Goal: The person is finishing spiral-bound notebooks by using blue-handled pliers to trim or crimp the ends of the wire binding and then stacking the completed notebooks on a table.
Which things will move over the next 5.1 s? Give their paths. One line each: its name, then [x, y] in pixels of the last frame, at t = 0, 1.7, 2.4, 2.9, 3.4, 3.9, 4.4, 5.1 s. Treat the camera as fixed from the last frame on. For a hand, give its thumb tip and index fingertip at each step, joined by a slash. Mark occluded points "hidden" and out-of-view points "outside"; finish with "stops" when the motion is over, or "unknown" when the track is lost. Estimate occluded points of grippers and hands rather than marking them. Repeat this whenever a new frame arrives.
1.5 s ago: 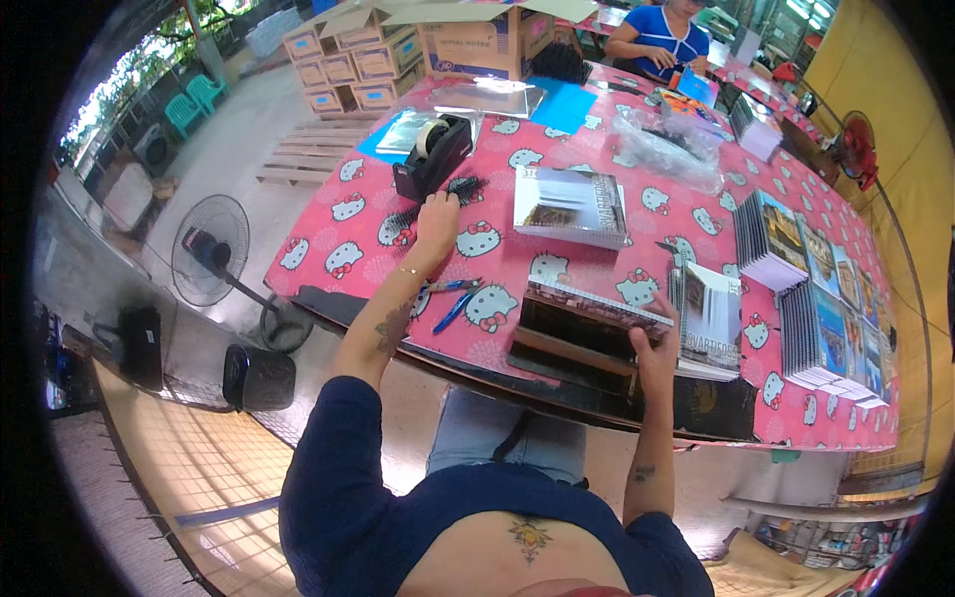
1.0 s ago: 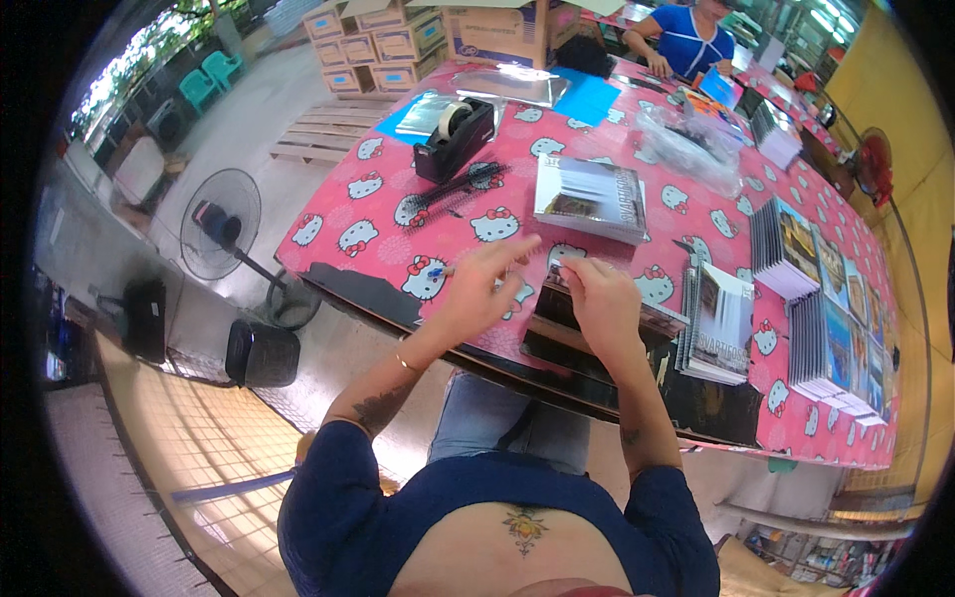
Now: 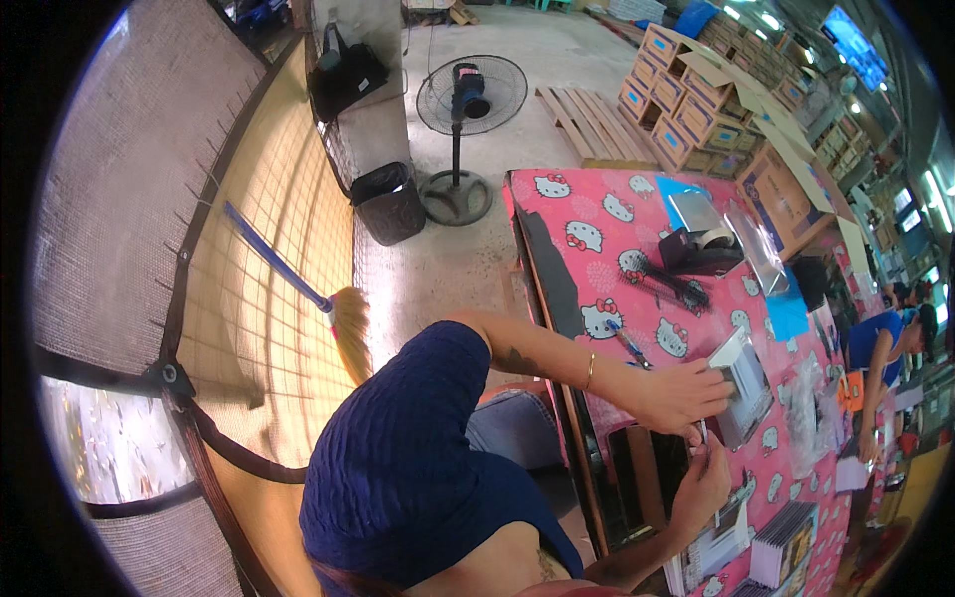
blue-handled pliers: [631, 349] [631, 349] [631, 349] [631, 349] [631, 349] [631, 349] [631, 349] [658, 432]
black accordion-style holder: [645, 481] [645, 481] [651, 479] [652, 478] [654, 478] [666, 471] [675, 470] [673, 492]
spiral notebook with picture cover: [713, 478] [726, 484] [725, 484] [725, 479] [724, 479] [729, 483] [726, 486] [737, 496]
wire binding coil: hidden [677, 412] [693, 433] [693, 443] [691, 449] [699, 455] [690, 467] [698, 481]
left hand: [690, 445]/[723, 408] [650, 482]/[699, 463] [642, 487]/[693, 459] [656, 491]/[706, 467] [656, 506]/[708, 490] [645, 530]/[698, 503] [657, 478]/[680, 460] [659, 408]/[660, 421]
right hand: [708, 444]/[717, 433] [689, 499]/[725, 495] [683, 490]/[697, 490] [675, 493]/[689, 485] [673, 495]/[680, 485] [672, 502]/[686, 493] [624, 498]/[653, 496] [691, 440]/[704, 432]

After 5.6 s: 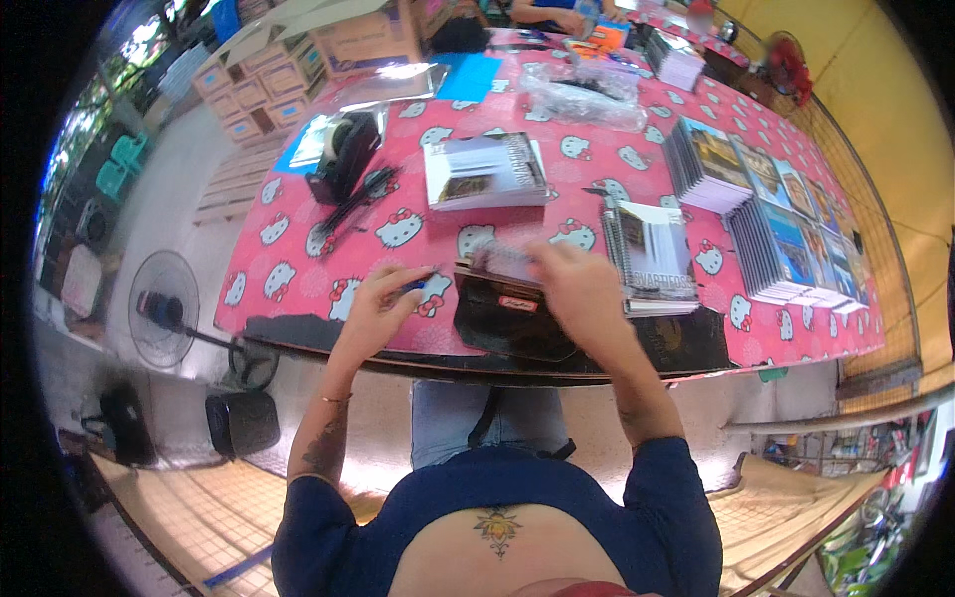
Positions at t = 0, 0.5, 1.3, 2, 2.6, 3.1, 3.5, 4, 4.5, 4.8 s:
blue-handled pliers: [410, 285] [386, 289] stops
spiral notebook with picture cover: [530, 273] [655, 256] [663, 257] stops
spiral notebook with picture cover: [485, 169] [483, 164] [518, 144] [485, 163] [547, 157] [614, 261] [536, 275] [539, 276] stops
wire binding coil: hidden hidden hidden hidden hidden hidden hidden hidden [354, 204] [400, 255]
left hand: [419, 299]/[422, 274] [472, 203]/[477, 184] [467, 110]/[477, 92] [474, 190]/[473, 183] [494, 151]/[512, 135] [572, 236]/[596, 219] [527, 295]/[526, 235] [466, 274]/[449, 239] [374, 191]/[373, 169] [441, 252]/[442, 228]
right hand: [545, 263]/[544, 241] [692, 226]/[709, 215] [590, 249]/[598, 217] [570, 271]/[566, 251] [602, 251]/[626, 220] [598, 295]/[605, 274] [568, 301]/[594, 252] [567, 289]/[590, 254] [497, 274]/[506, 238] [485, 258]/[485, 248]

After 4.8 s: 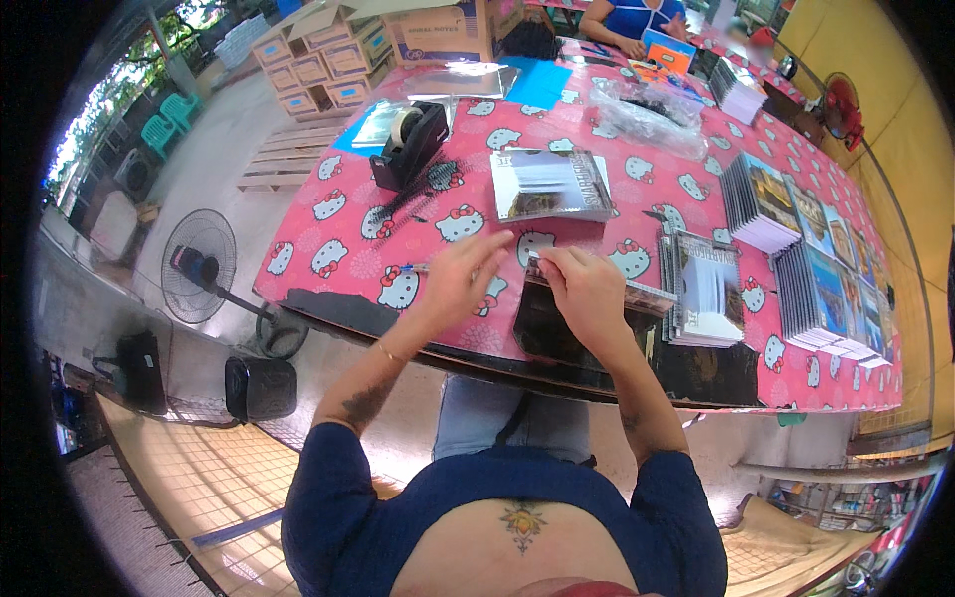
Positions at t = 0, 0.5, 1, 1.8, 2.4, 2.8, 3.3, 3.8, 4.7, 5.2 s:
blue-handled pliers: [412, 275] [412, 275] [412, 275] [412, 275] [412, 275] [412, 275] [412, 275] [412, 275] [437, 275] [472, 282]
wire binding coil: [461, 251] [477, 261] [485, 260] [490, 263] [501, 268] [534, 274] [537, 274] [545, 273] [587, 293] [588, 279]
left hand: [502, 254]/[506, 230] [523, 266]/[517, 255] [547, 275]/[539, 224] [564, 308]/[553, 240] [575, 322]/[579, 259] [587, 354]/[602, 296] [592, 334]/[596, 266] [608, 355]/[619, 294] [490, 283]/[489, 263] [458, 265]/[475, 262]
right hand: [546, 266]/[547, 257] [546, 264]/[549, 256] [568, 276]/[565, 269] [593, 293]/[590, 276] [599, 300]/[602, 270] [620, 310]/[642, 276] [617, 309]/[622, 288] [613, 309]/[608, 301] [527, 339]/[525, 310] [539, 263]/[546, 253]

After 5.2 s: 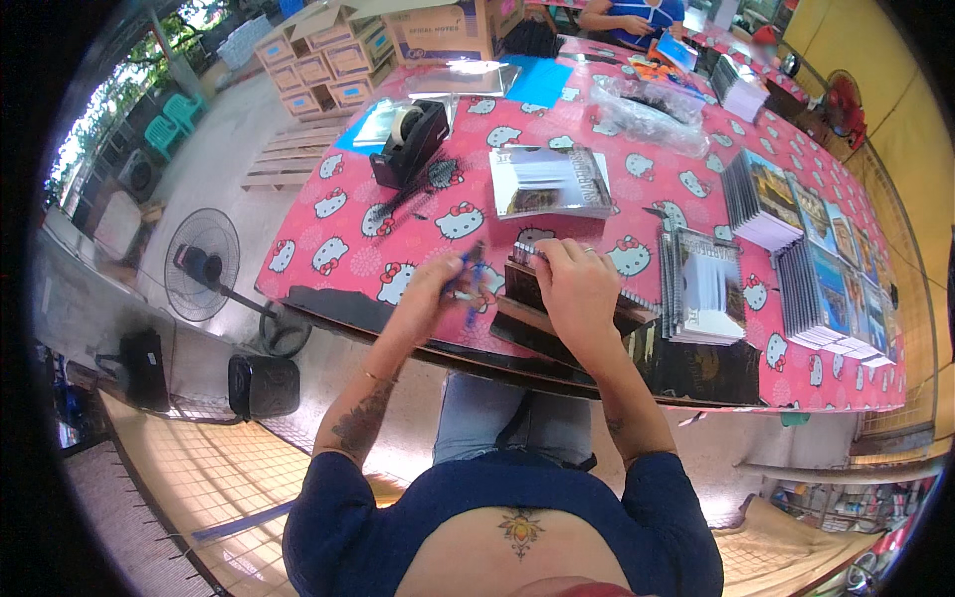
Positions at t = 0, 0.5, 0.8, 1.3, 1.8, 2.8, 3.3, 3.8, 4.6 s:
blue-handled pliers: [469, 279] [488, 268] [460, 273] [397, 285] stops
spiral notebook with picture cover: [585, 284] [578, 283] [735, 263] [709, 283] stops
spiral notebook with picture cover: [551, 181] [551, 181] [551, 181] [558, 171] [558, 170] [649, 276] [582, 282] stops
wire binding coil: [585, 275] [580, 272] [737, 213] hidden hidden hidden hidden hidden hidden
left hand: [455, 262]/[472, 259] [474, 285]/[483, 258] [484, 242]/[483, 221] [531, 205]/[538, 187] [531, 191]/[536, 179] [610, 244]/[631, 228] [534, 278]/[495, 237] [570, 283]/[577, 249] [553, 185]/[559, 162]
right hand: [536, 259]/[543, 249] [562, 276]/[564, 258] [779, 254]/[781, 239] [671, 275]/[671, 255] [667, 275]/[696, 256] [636, 314]/[645, 294] [610, 309]/[670, 286] [618, 304]/[630, 286] [609, 303]/[642, 274]

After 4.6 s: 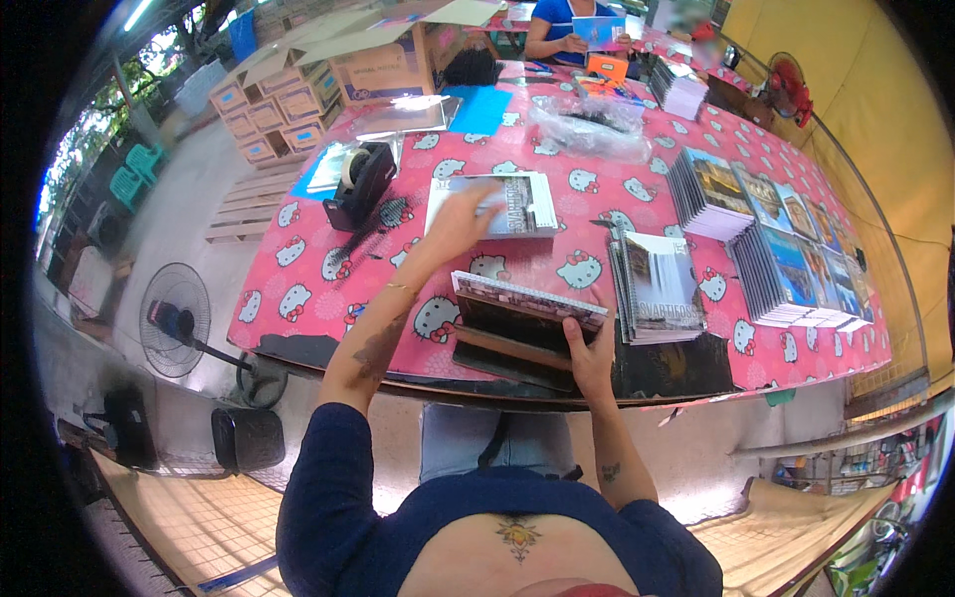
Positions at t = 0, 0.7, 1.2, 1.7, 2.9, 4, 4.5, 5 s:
spiral notebook with picture cover: [531, 301] [540, 303] [533, 305] [538, 300] [529, 301] [550, 307] [535, 300] [519, 293]
wire binding coil: hidden [377, 227] [416, 252] [426, 285] [444, 289] [492, 294] [512, 289] [515, 286]
left hand: [503, 213]/[506, 190] [408, 240]/[400, 227] [433, 249]/[433, 233] [462, 292]/[459, 274] [513, 346]/[494, 288] [541, 348]/[541, 289] [551, 320]/[547, 259] [574, 356]/[584, 291]
right hand: [567, 319]/[597, 288] [574, 317]/[591, 288] [495, 303]/[499, 271] [484, 291]/[486, 282] [538, 303]/[529, 289] [578, 318]/[595, 274] [569, 319]/[572, 300] [570, 319]/[563, 305]

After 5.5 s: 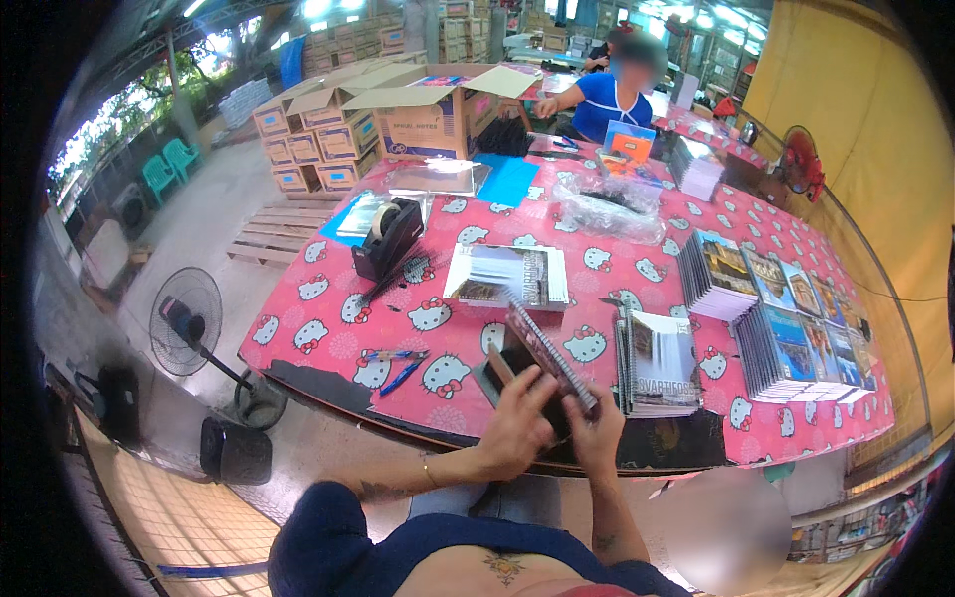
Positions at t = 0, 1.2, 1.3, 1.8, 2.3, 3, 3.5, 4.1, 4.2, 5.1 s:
blue-handled pliers: [400, 366] [478, 385] [478, 382] [446, 378] [419, 374] stops
black accordion-style holder: [519, 390] [528, 407] stops
spiral notebook with picture cover: [551, 358] [547, 368] [549, 368] [655, 332] [658, 362] stops
spiral notebook with picture cover: [506, 276] [506, 276] [506, 276] [506, 276] [513, 276] [619, 357] [620, 354] [583, 370] [555, 366] [553, 359]
wire binding coil: [554, 354] [559, 362] [560, 362] [643, 274] hidden hidden hidden hidden hidden hidden
left hand: [547, 425]/[551, 382] [464, 367]/[488, 375] [466, 367]/[488, 374] [443, 365]/[444, 339] [507, 304]/[515, 288] [600, 340]/[618, 319] [598, 342]/[618, 319] [566, 365]/[588, 336] [550, 378]/[566, 341] [406, 277]/[405, 269]
right hand: [565, 402]/[572, 390] [508, 357]/[512, 344] [509, 358]/[512, 345] [695, 338]/[701, 322] [676, 347]/[691, 327] [623, 380]/[629, 367] [617, 382]/[625, 365] [600, 390]/[613, 366] [595, 392]/[610, 362] [586, 372]/[617, 341]

